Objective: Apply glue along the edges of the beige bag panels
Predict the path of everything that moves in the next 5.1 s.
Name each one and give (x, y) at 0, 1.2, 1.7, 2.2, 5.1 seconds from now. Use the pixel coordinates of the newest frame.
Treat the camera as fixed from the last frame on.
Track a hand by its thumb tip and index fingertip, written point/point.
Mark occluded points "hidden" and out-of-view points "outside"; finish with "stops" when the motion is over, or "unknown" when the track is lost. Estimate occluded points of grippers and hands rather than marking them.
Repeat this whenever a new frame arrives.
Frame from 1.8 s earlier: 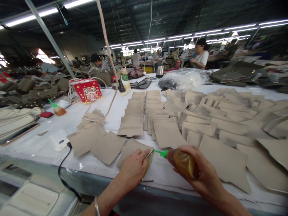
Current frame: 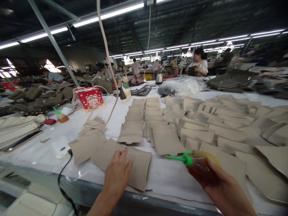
amber glue bottle with green nozzle: (202, 163) hidden hidden (205, 168) (198, 172)
beige bag panel: (134, 166) (84, 113) (117, 113) stops
beige bag panel: (106, 154) (106, 154) (106, 154) (106, 154) (134, 164)
left hand: (131, 159)/(130, 151) (73, 116)/(73, 116) (106, 102)/(106, 104) (150, 175)/(150, 156) (142, 169)/(148, 162)

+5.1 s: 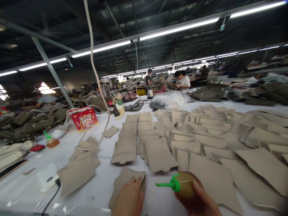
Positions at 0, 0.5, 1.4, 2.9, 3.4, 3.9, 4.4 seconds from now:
amber glue bottle with green nozzle: (185, 185) (171, 176) (162, 173) (166, 173) (167, 173) (169, 178) (168, 193)
left hand: (135, 191)/(142, 182) (136, 187)/(144, 174) (136, 187)/(143, 177) (137, 186)/(143, 176) (137, 186)/(142, 176) stops
right hand: (192, 180)/(185, 173) (167, 178)/(170, 162) (158, 176)/(159, 161) (162, 178)/(164, 163) (164, 176)/(166, 162) (164, 180)/(167, 166) (163, 194)/(166, 176)

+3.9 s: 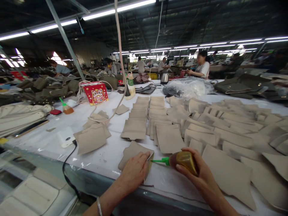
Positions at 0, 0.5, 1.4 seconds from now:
amber glue bottle with green nozzle: (183, 162) (181, 175) (180, 177)
right hand: (178, 162)/(182, 151) (177, 175)/(180, 159) (177, 176)/(180, 161)

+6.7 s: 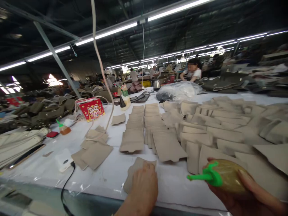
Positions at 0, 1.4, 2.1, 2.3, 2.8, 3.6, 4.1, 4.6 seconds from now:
amber glue bottle with green nozzle: (227, 178) (209, 177) (183, 169) (185, 172) (182, 173) (184, 165) (182, 175) (182, 176)
left hand: (152, 177)/(152, 172) (148, 181)/(151, 174) (145, 173)/(153, 164) (144, 173)/(153, 164) (146, 173)/(154, 164) (148, 174)/(154, 166) (148, 174)/(153, 165) (146, 174)/(152, 163)
right hand: (236, 169)/(219, 162) (209, 173)/(205, 162) (178, 170)/(183, 157) (180, 174)/(184, 160) (177, 176)/(179, 160) (178, 167)/(182, 154) (176, 175)/(178, 162) (177, 179)/(180, 164)

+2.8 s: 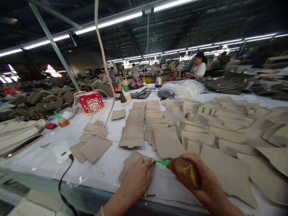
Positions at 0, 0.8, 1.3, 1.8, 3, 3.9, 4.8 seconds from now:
amber glue bottle with green nozzle: (184, 171) (186, 163) (184, 173) (184, 175) (183, 175) (183, 168) (185, 187)
right hand: (179, 174)/(181, 159) (180, 165)/(185, 153) (178, 173)/(180, 160) (179, 177)/(181, 162) (178, 176)/(181, 161) (178, 169)/(184, 157) (180, 186)/(184, 173)

